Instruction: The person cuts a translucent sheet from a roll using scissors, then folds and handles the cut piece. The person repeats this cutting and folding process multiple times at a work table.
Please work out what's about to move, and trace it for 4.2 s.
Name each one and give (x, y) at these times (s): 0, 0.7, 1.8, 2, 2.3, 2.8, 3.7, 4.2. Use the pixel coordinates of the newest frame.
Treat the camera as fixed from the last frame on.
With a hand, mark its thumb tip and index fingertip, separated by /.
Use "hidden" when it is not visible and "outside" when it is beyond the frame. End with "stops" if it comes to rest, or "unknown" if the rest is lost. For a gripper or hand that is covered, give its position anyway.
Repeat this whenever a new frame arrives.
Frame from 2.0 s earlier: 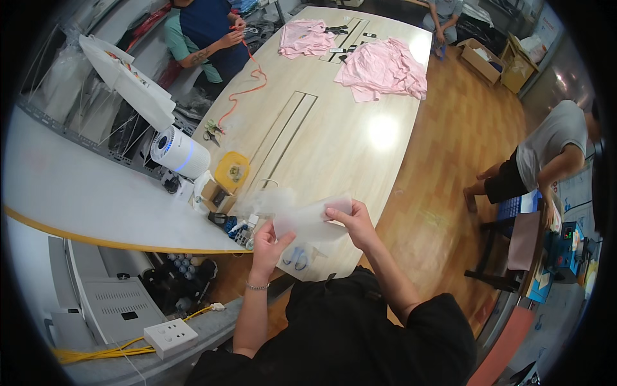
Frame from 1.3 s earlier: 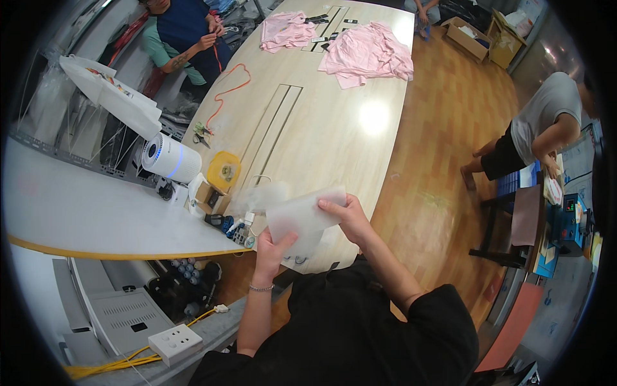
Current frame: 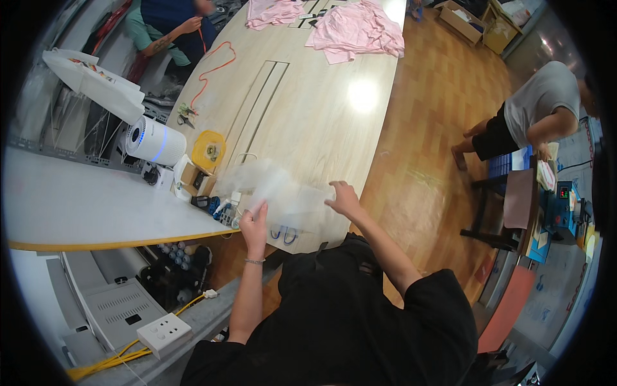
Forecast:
rolled translucent sheet: (289, 201) (295, 206) (301, 199) (302, 197) (301, 197) (303, 209) (310, 199) (313, 196)
left hand: (265, 205)/(262, 201) (271, 227)/(271, 226) (297, 222)/(294, 216) (297, 220)/(298, 216) (293, 219)/(292, 216) (303, 233)/(307, 225) (297, 215)/(302, 221) (305, 217)/(308, 222)
right hand: (328, 201)/(332, 183) (336, 212)/(339, 200) (306, 200)/(306, 193) (308, 200)/(307, 195) (309, 203)/(308, 207) (302, 206)/(296, 211) (304, 202)/(305, 198) (303, 204)/(305, 199)

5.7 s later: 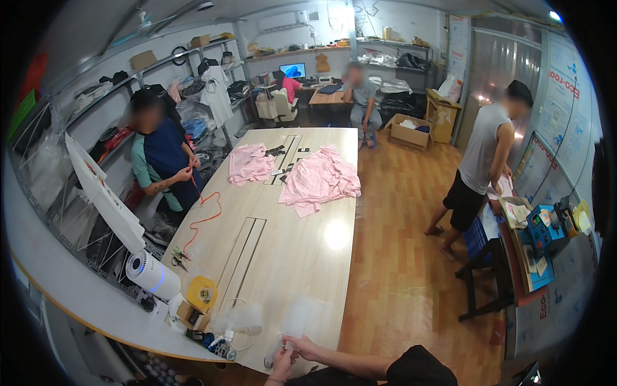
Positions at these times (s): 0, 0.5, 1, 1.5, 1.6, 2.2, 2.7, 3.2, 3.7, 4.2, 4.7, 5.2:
rolled translucent sheet: (300, 321) (299, 324) (300, 327) (297, 328) (295, 328) (298, 332) (299, 332) (301, 334) (299, 332) (294, 334) (293, 332) (281, 335)
left hand: (292, 348)/(295, 348) (290, 352)/(286, 350) (292, 352)/(288, 352) (286, 348)/(286, 346) (286, 349)/(285, 345) (284, 353)/(288, 346) (288, 348)/(279, 335) (290, 345)/(290, 340) (291, 344)/(288, 337) (284, 344)/(281, 337) (285, 343)/(278, 334) (275, 346)/(268, 337)
right hand: (284, 337)/(283, 339) (290, 328)/(287, 329) (290, 331)/(286, 333) (288, 331)/(284, 333) (287, 332)/(283, 335) (294, 325)/(292, 325) (291, 330)/(292, 328) (294, 331)/(296, 328) (293, 329)/(295, 327) (287, 330)/(291, 327) (285, 332)/(287, 327) (284, 332)/(292, 330)

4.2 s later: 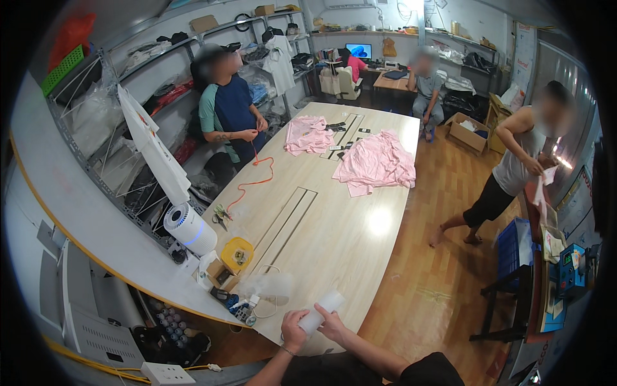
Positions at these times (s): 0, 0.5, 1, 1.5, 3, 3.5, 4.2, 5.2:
rolled translucent sheet: (321, 313) (322, 310) (309, 311) (318, 313) (327, 313) (353, 311) (357, 318) (343, 311)
flat translucent sheet piece: (319, 343) (319, 343) (319, 343) (319, 343) (319, 343) (311, 321) (315, 316) (276, 306)
left hand: (309, 320)/(308, 312) (311, 320)/(306, 309) (300, 320)/(295, 310) (312, 327)/(311, 316) (319, 327)/(316, 319) (320, 335)/(310, 323) (290, 316)/(290, 316) (256, 301)/(260, 296)
right hand: (316, 307)/(319, 305) (314, 309)/(317, 304) (313, 308)/(320, 308) (311, 311)/(314, 306) (324, 307)/(321, 308) (348, 305)/(347, 305) (351, 311)/(352, 311) (339, 308)/(339, 306)

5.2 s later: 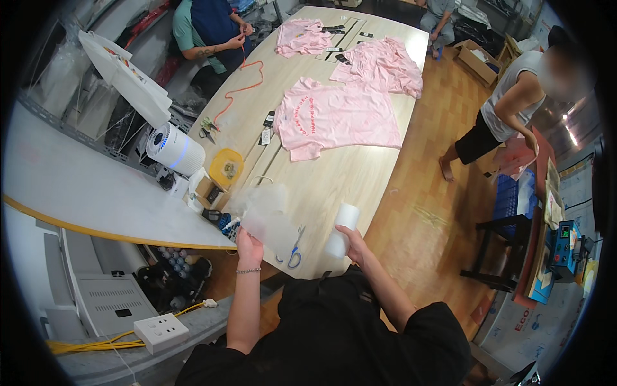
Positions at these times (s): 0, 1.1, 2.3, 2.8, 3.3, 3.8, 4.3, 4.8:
rolled translucent sheet: (341, 230) (324, 227) (298, 235) (310, 241) (304, 240) (304, 241) (309, 240) (316, 240)
left hand: (247, 221)/(250, 214) (240, 230)/(234, 229) (309, 233)/(287, 215) (314, 238)/(300, 229) (312, 242)/(296, 233) (312, 252)/(300, 247) (305, 242)/(305, 242) (300, 236)/(302, 236)
right hand: (338, 226)/(337, 223) (318, 227)/(318, 218) (299, 254)/(301, 228) (308, 251)/(311, 226) (307, 253)/(308, 228) (307, 254)/(307, 229) (311, 252)/(308, 227) (313, 248)/(305, 223)

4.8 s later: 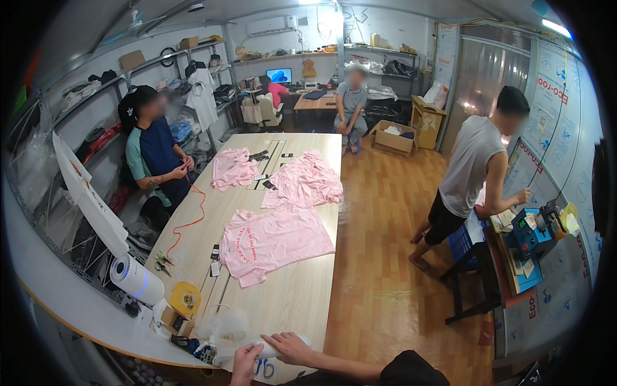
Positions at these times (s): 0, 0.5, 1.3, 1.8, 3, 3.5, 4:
rolled translucent sheet: (278, 346) (278, 347) (275, 347) (279, 346) (276, 334) (294, 332) (286, 330)
left hand: (262, 345)/(265, 346) (266, 350)/(265, 347) (271, 351)/(266, 353) (269, 351)/(265, 354) (260, 342)/(259, 339) (277, 337)/(277, 335) (268, 331)/(268, 329)
right hand: (278, 353)/(264, 335) (279, 352)/(266, 337) (282, 356)/(268, 336) (283, 355)/(267, 340) (292, 332)/(296, 328) (309, 334)/(314, 327) (300, 331)/(304, 324)

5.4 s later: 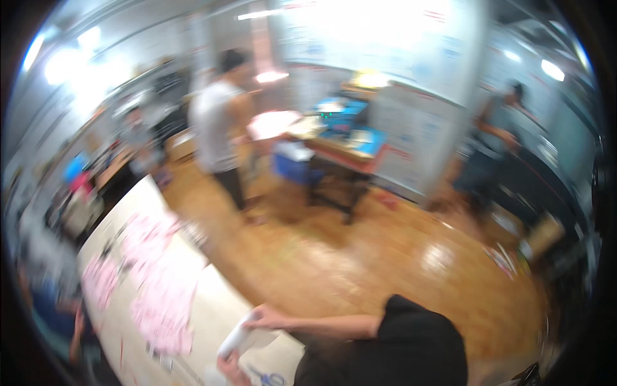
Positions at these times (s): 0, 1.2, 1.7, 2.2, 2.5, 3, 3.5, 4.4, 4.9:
rolled translucent sheet: (238, 335) (232, 338) (231, 338) (237, 339) (228, 342) (246, 338) (252, 334) (244, 342) (249, 346)
left hand: (237, 348)/(233, 346) (226, 352)/(223, 349) (224, 353)/(216, 351) (250, 343)/(233, 333) (231, 345)/(227, 339) (235, 339)/(235, 330) (242, 337)/(229, 335) (249, 334)/(241, 331) (240, 343)/(237, 334)
right hand: (244, 326)/(246, 323) (244, 333)/(241, 329) (238, 326)/(238, 324) (238, 343)/(235, 334) (239, 339)/(228, 312) (250, 353)/(240, 331) (253, 345)/(245, 329) (259, 360)/(237, 333) (254, 350)/(255, 347)

